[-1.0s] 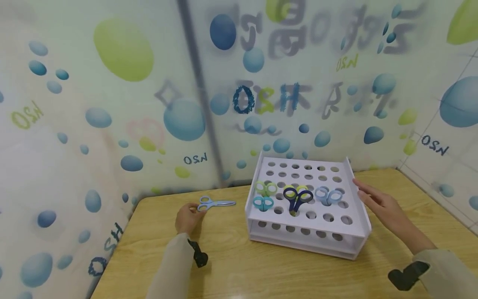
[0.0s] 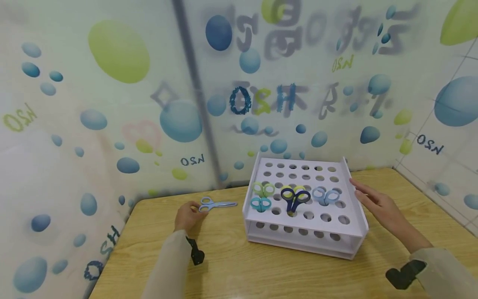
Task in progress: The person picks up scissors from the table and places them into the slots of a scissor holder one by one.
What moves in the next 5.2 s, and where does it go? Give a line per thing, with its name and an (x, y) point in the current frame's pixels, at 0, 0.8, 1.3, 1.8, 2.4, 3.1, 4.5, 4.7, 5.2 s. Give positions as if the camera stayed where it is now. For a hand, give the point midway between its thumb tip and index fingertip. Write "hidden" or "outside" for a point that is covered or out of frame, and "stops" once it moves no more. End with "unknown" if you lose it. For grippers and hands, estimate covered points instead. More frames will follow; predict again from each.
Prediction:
light blue scissors: (216, 204) (218, 204) (217, 204) (218, 200) (222, 195) (225, 194) (269, 183) (286, 187) (318, 194)
left hand: (199, 211) (204, 211) (203, 210) (202, 201) (209, 192) (215, 187) (255, 170) (270, 172) (305, 180)

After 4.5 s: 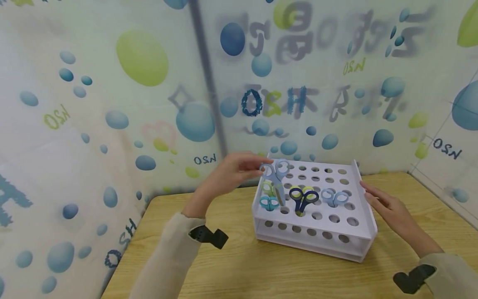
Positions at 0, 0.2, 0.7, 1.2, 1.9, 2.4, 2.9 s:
light blue scissors: (277, 181) (294, 185) (325, 193) (333, 198) (334, 205) (335, 211) (336, 216)
left hand: (264, 169) (278, 171) (312, 180) (323, 187) (324, 193) (330, 200) (329, 209)

